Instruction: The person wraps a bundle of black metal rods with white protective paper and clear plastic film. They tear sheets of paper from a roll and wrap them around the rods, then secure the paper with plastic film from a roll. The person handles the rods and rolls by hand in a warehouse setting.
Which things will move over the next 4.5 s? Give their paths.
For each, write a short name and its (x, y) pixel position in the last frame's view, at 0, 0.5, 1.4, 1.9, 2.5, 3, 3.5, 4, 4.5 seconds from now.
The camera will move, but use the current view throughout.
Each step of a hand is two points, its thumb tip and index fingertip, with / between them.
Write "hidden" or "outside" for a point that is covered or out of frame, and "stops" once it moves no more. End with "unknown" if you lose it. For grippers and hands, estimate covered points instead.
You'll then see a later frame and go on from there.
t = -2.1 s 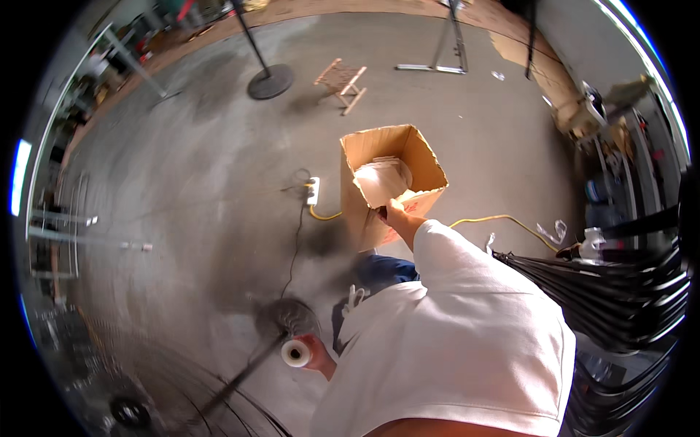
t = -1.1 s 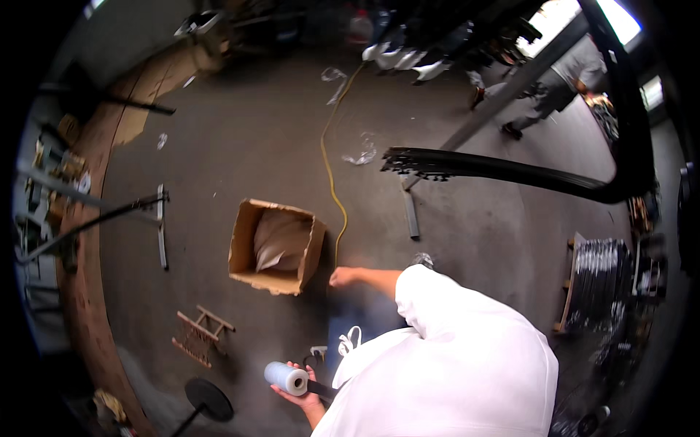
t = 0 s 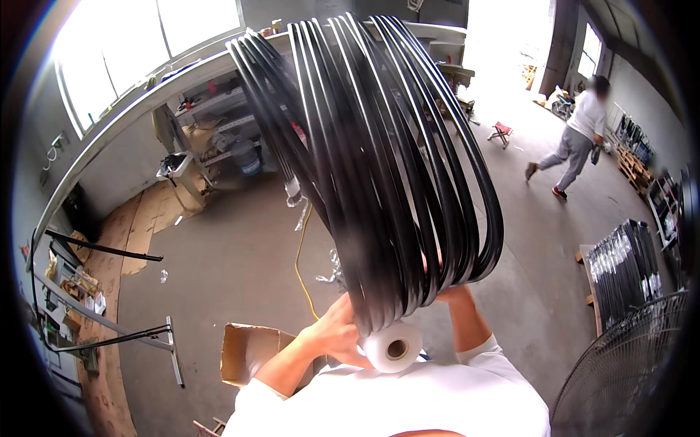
roll of clear plastic film: (393, 346) (388, 367) (275, 124) (296, 160) (357, 206) (391, 176) (313, 259) (233, 323) (264, 272)
small bundle of black metal rods: (282, 115) (282, 115) hidden hidden hidden hidden (270, 155) (272, 242) (278, 322)
large bundle of black metal rods: (399, 175) (403, 160) (342, 189) (350, 185) (382, 127) (301, 127) stops
left hand: (378, 358)/(383, 323) (384, 369)/(391, 336) (240, 121)/(283, 75) (289, 172)/(299, 129) (356, 222)/(358, 156) (385, 184)/(384, 138) (304, 307)/(284, 198) (223, 345)/(207, 289) (248, 287)/(259, 251)
right hand: (420, 303)/(413, 270) (418, 297)/(431, 227) (324, 67)/(325, 71) (347, 96)/(355, 89) (364, 215)/(396, 186) (356, 169)/(367, 150) (289, 214)/(285, 199) (245, 216)/(237, 212) (216, 169)/(214, 182)

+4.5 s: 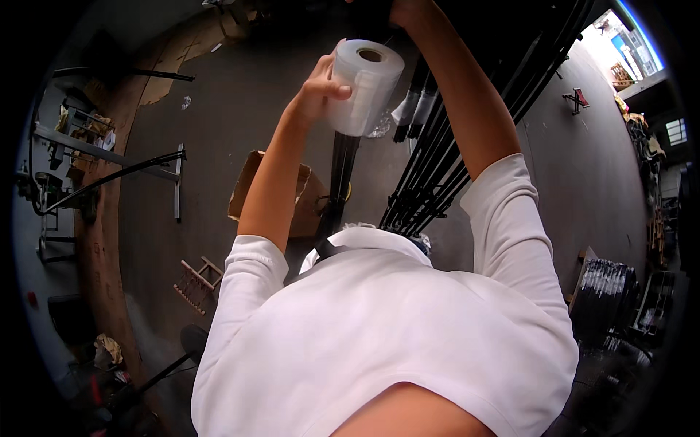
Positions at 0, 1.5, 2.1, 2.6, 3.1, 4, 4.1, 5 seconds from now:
roll of clear plastic film: (363, 86) outside hidden hidden hidden hidden hidden hidden
small bundle of black metal rods: (346, 153) outside stops
white protective paper sheet: hidden hidden hidden hidden hidden (267, 212) (266, 215) (293, 191)
left hand: (341, 95)/(360, 62) outside unknown

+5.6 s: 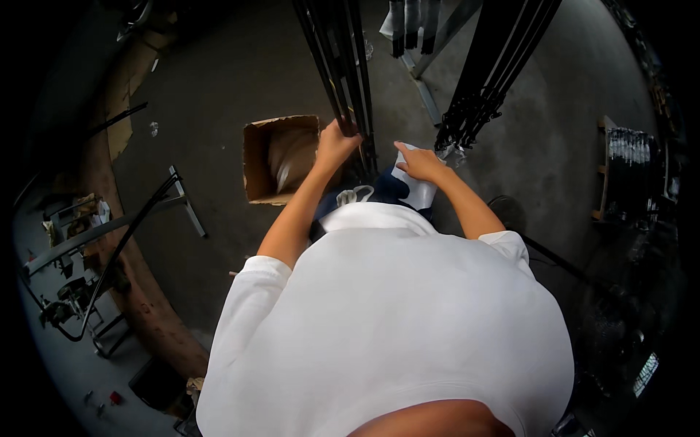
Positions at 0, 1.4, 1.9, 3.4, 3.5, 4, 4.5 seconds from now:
small bundle of black metal rods: (337, 60) (331, 80) (340, 84) (326, 105) (333, 104) (351, 98) (343, 93)
white protective paper sheet: (416, 180) (368, 176) (382, 184) (385, 189) (386, 191) (379, 193) (384, 187)
left hand: (359, 135)/(354, 127) (351, 157)/(350, 152) (366, 151)/(369, 138) (350, 171)/(350, 164) (358, 169)/(361, 155) (373, 153)/(380, 144) (372, 156)/(374, 135)
right hand: (398, 164)/(397, 142) (360, 146)/(365, 135) (369, 165)/(369, 153) (371, 161)/(370, 155) (371, 166)/(371, 161) (372, 159)/(378, 156) (378, 155)/(380, 149)

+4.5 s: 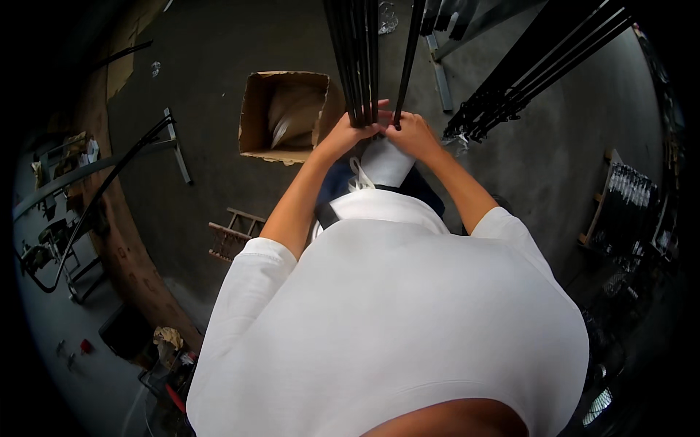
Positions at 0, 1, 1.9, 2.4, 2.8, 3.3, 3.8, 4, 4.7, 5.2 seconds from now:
small bundle of black metal rods: (363, 57) (347, 68) (362, 59) (355, 57) (382, 55) (373, 60) (386, 62) (380, 64) (364, 67) (367, 65)
white protective paper sheet: (386, 162) (405, 148) (380, 143) (402, 134) (399, 155) (401, 150) (406, 172) (416, 169) (390, 170) (375, 146)
left hand: (381, 127)/(388, 106) (350, 153)/(345, 140) (383, 103)/(381, 100) (372, 101)/(367, 101) (387, 112)/(385, 109) (372, 128)/(372, 119) (397, 126)/(406, 118) (400, 130)/(408, 121) (379, 170)/(375, 162) (364, 141)/(360, 123)
right hand: (387, 127)/(390, 122) (408, 148)/(403, 143) (396, 108)/(398, 108) (409, 107)/(411, 111) (390, 127)/(391, 128) (395, 125)/(390, 121) (399, 148)/(394, 135) (424, 151)/(411, 135) (394, 164)/(391, 152) (388, 134)/(393, 134)

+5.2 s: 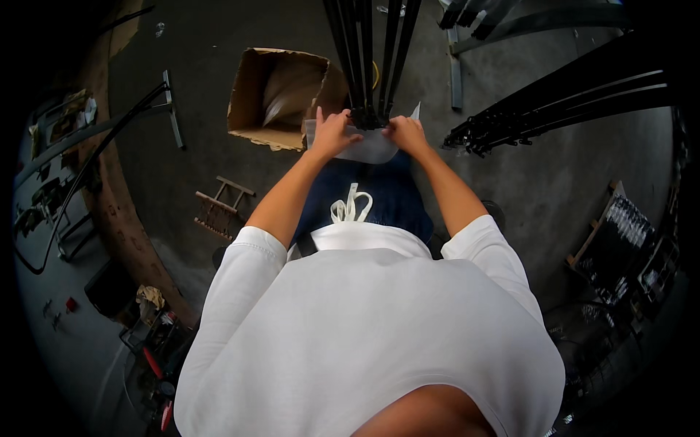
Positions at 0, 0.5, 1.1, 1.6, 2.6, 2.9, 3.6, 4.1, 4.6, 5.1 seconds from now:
small bundle of black metal rods: (371, 57) (376, 55) (380, 52) (377, 49) (372, 41) (366, 44) (341, 50) (333, 53) (334, 64) (335, 62)
white protective paper sheet: (367, 144) (374, 136) (378, 122) (378, 129) (367, 131) (361, 136) (342, 150) (346, 147) (284, 113) (310, 178)
left hand: (357, 138)/(355, 117) (359, 128)/(360, 119) (362, 119)/(369, 110) (352, 120)/(354, 114) (333, 114)/(332, 112) (335, 126)/(329, 115) (347, 133)/(352, 117) (341, 146)/(343, 133) (344, 158)/(337, 135) (317, 196)/(300, 185)
right hand: (384, 133)/(389, 133) (393, 119)/(395, 122) (395, 112)/(394, 111) (392, 112)/(392, 112) (384, 110)/(385, 109) (374, 118)/(373, 115) (352, 123)/(353, 120) (386, 122)/(384, 113) (330, 161)/(324, 147) (330, 155)/(324, 150)

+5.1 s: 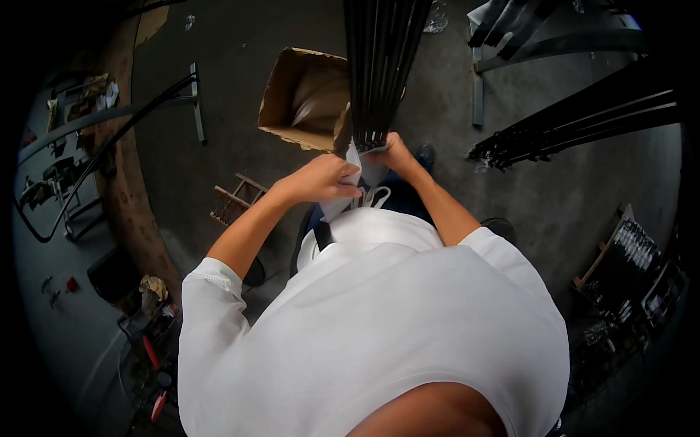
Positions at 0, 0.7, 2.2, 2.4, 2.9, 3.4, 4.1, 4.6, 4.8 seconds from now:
roll of clear plastic film: hidden hidden hidden hidden hidden (408, 156) (428, 181) stops
small bundle of black metal rods: (382, 68) (367, 63) outside outside outside outside (428, 56) (426, 57) (432, 53)
white protective paper sheet: (346, 177) (398, 137) (380, 141) (381, 139) (377, 137) (377, 141) (385, 162) (382, 158) (389, 153)
left hand: (352, 194)/(337, 182) (396, 153)/(398, 131) (375, 136)/(364, 109) (374, 138)/(369, 124) (375, 136)/(368, 124) (376, 139)/(370, 131) (377, 155)/(368, 139) (384, 177)/(392, 168) (389, 169)/(389, 165)
right hand: (365, 157)/(360, 151) (415, 164)/(389, 139) (395, 112)/(398, 112) unknown

